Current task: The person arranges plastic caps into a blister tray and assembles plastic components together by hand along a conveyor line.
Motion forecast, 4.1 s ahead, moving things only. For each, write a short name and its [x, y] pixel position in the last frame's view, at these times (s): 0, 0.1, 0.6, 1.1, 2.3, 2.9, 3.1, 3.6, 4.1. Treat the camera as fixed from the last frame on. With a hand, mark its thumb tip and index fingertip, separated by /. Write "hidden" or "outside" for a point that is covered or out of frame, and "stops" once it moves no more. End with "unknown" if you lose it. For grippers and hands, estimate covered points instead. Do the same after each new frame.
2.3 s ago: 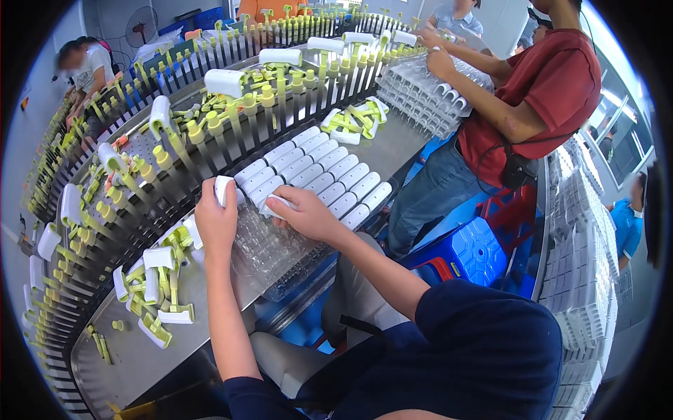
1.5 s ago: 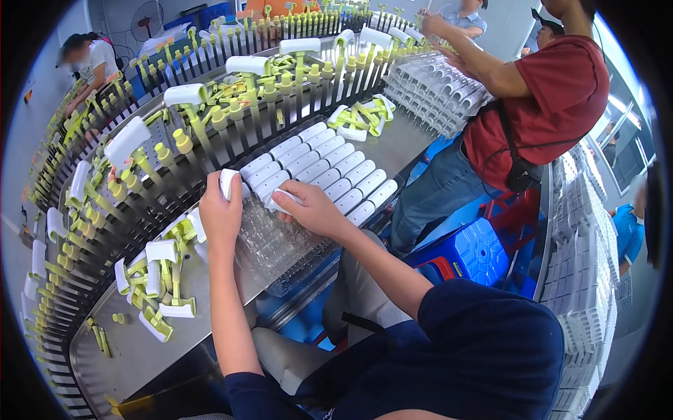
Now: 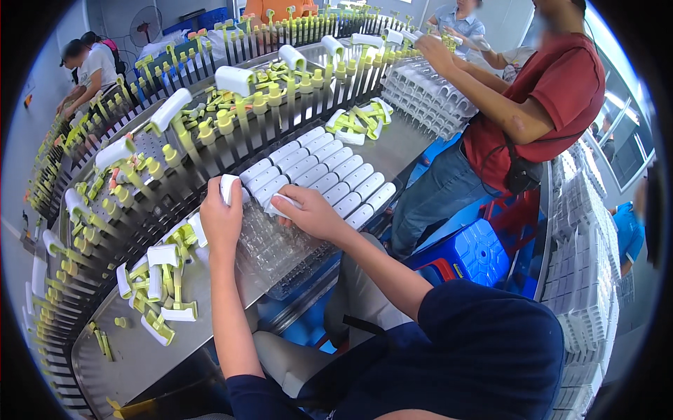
white plastic cap: [228, 188] [229, 188] [224, 190] [242, 187] [237, 207] stops
white plastic cap: [278, 205] [278, 205] [273, 206] [295, 203] [291, 212] [281, 214] stops
left hand: [236, 182]/[225, 180] [235, 182]/[226, 181] [232, 184]/[222, 184] [258, 184]/[242, 179] [162, 151]/[149, 125] [165, 182]/[164, 166] [162, 161]/[159, 154] [170, 150]/[164, 160] [140, 128]/[137, 137]
right hand: [273, 202]/[273, 209] [274, 202]/[273, 208] [271, 204]/[273, 212] [289, 211]/[291, 203] [288, 220]/[292, 192] [311, 214]/[310, 200] [313, 220]/[312, 207] [299, 218]/[300, 212] [247, 180]/[248, 173]

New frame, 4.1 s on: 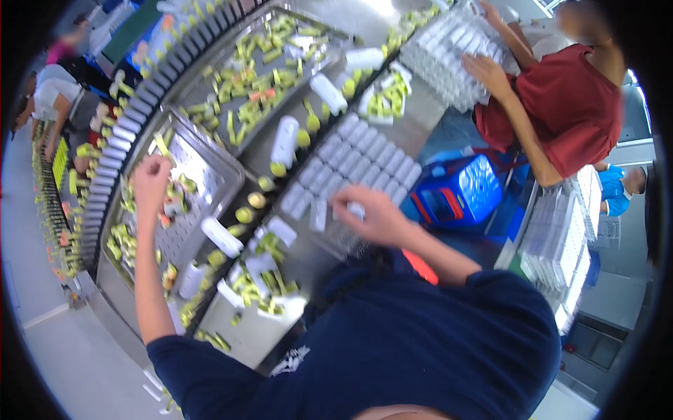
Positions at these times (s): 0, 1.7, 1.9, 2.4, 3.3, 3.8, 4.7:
white plastic cap: [319, 214] [249, 166] [237, 170] [201, 231] hidden hidden hidden
white plastic cap: [355, 210] [351, 129] [335, 117] [229, 190] hidden hidden hidden
left hand: [164, 161]/[165, 169] [263, 156]/[256, 162] [252, 168]/[238, 179] [221, 222]/[200, 230] [176, 189]/[169, 183] [183, 177]/[174, 173] [176, 180]/[169, 181]
right hand: [339, 213]/[335, 204] [343, 117]/[342, 110] [318, 111]/[331, 101] [231, 214]/[225, 178] [337, 203]/[334, 188] [337, 208]/[333, 191] [337, 206]/[328, 195]

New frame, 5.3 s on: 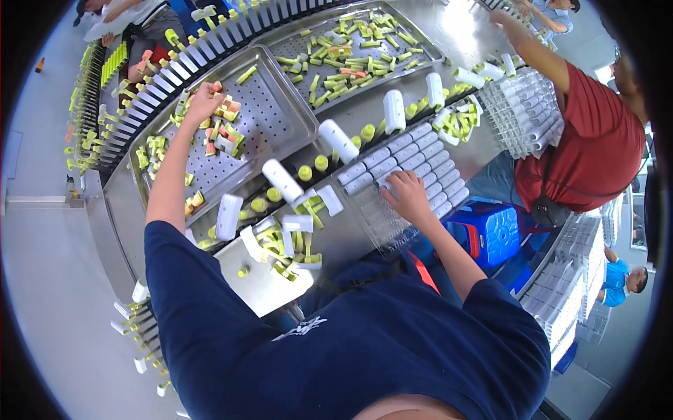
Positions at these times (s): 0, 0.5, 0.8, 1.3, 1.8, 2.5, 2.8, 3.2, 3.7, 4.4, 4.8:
green and tan plastic holder: hidden hidden hidden [365, 217] [335, 246] [335, 241] [339, 241] [328, 242] [325, 223] [332, 225] [331, 226]
green plastic stem: [247, 75] [247, 75] [250, 73] [408, 201] [367, 262] [363, 255] [362, 253] [348, 240] [339, 232] [344, 239] [344, 238]
left hand: [223, 96]/[217, 91] [240, 79]/[236, 75] [243, 81]/[239, 75] [379, 218]/[374, 199] [303, 214]/[333, 221] [313, 217]/[333, 222] [312, 215]/[334, 222] [318, 218]/[324, 221] [321, 232]/[320, 226] [328, 234]/[323, 226] [377, 208]/[373, 197]
right hand: [386, 192]/[389, 181] [382, 206]/[388, 187] [385, 208]/[391, 192] [378, 200]/[352, 183] [367, 247]/[362, 237] [351, 249]/[351, 240] [354, 252]/[359, 243] [336, 247]/[336, 244] [337, 234]/[334, 227] [408, 197]/[407, 190] [391, 192]/[389, 182]

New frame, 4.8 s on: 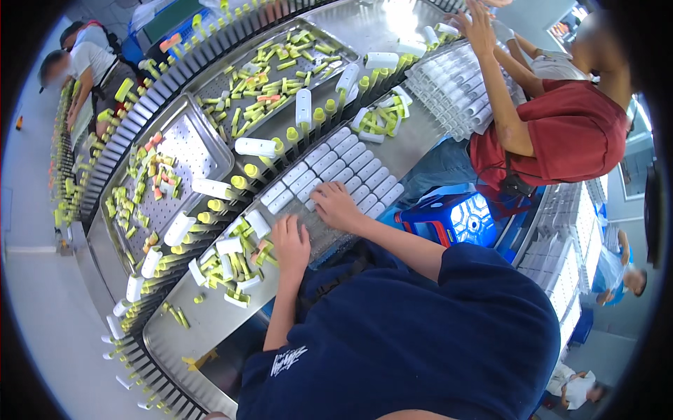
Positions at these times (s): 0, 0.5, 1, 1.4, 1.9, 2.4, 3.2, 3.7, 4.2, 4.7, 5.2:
pink and green plastic holder: hidden hidden hidden hidden hidden hidden [150, 165] [270, 250] [247, 275] [261, 271] [271, 272]
green plastic stem: hidden hidden hidden hidden hidden hidden hidden [282, 217] [285, 277] [289, 277] [292, 268]
left hand: [303, 227]/[297, 217] [300, 212]/[295, 201] [299, 214]/[291, 197] [297, 211]/[291, 198] [304, 212]/[297, 199] [134, 166]/[131, 166] [153, 172]/[148, 166] [282, 257]/[264, 231] [234, 268]/[258, 234] [264, 274]/[268, 240] [263, 263]/[275, 243]
right hand: [319, 208]/[314, 198] [317, 207]/[314, 197] [313, 212]/[314, 198] [312, 214]/[311, 199] [324, 205]/[323, 189] [324, 205]/[320, 189] [335, 208]/[334, 198] [283, 215]/[263, 220] [274, 284]/[274, 274] [279, 284]/[278, 265] [282, 277]/[285, 267]

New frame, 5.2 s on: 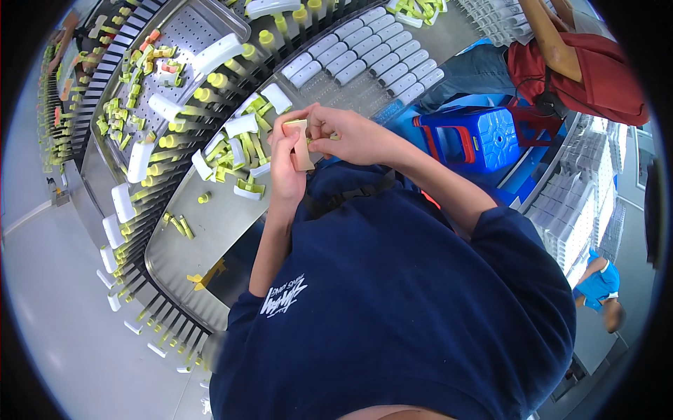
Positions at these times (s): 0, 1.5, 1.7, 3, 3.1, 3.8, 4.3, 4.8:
pink and green plastic holder: [299, 144] [269, 123] [270, 123] [289, 128] [288, 125] [287, 123] [278, 130] [252, 120]
green plastic stem: [326, 139] [292, 127] [294, 126] [310, 21] outside hidden hidden hidden
left hand: [289, 132]/[304, 110] [263, 133]/[262, 115] [261, 128]/[260, 113] [290, 130]/[284, 118] [289, 130]/[282, 118] [288, 128]/[283, 116] [279, 135]/[273, 127] [241, 129]/[253, 112]
right hand: [313, 149]/[317, 137] [286, 128]/[295, 125] [291, 129]/[299, 128] [298, 27]/[302, 20] outside outside [271, 15]/[265, 18] outside

